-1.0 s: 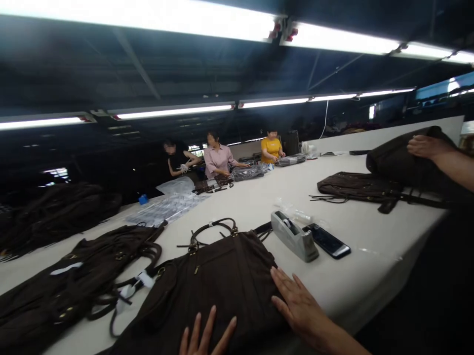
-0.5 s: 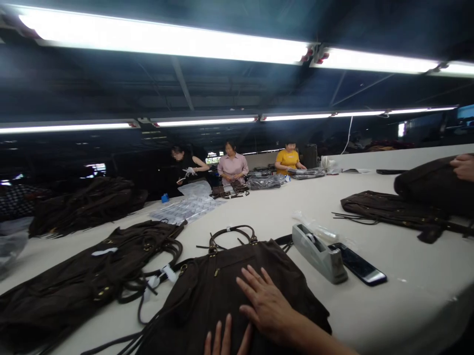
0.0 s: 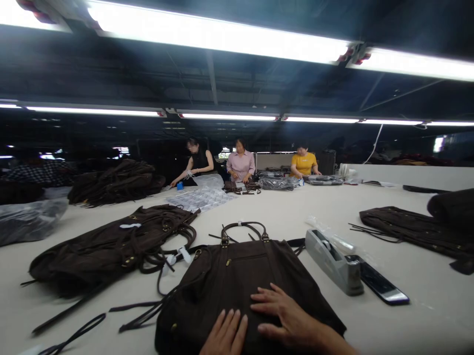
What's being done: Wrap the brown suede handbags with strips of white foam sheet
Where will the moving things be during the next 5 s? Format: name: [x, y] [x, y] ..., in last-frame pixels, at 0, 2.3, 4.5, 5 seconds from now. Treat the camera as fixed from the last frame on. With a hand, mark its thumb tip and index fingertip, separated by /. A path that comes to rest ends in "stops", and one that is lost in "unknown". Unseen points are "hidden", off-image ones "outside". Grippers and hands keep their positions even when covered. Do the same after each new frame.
brown suede handbag: [243, 291] [239, 285] [255, 293] [254, 297]
left hand: [236, 340]/[245, 320] [181, 338]/[206, 318] [175, 281]/[179, 275] [186, 275]/[192, 272]
right hand: [259, 337]/[250, 307] [284, 326]/[265, 309] [197, 288]/[211, 263] [203, 276]/[206, 264]

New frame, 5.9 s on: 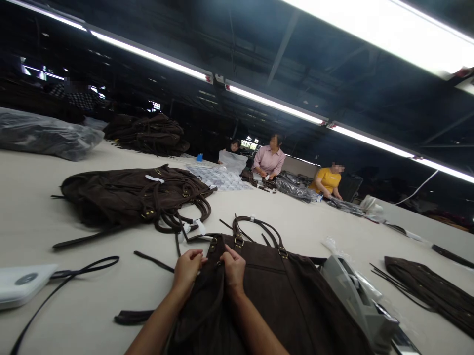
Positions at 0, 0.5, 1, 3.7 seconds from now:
left hand: [202, 255]/[204, 251] [218, 250]/[213, 259] [222, 247]/[218, 252] [220, 244]/[215, 251]
right hand: [224, 255]/[217, 247] [234, 252]/[227, 243] [230, 251]/[228, 239] outside/[176, 332]

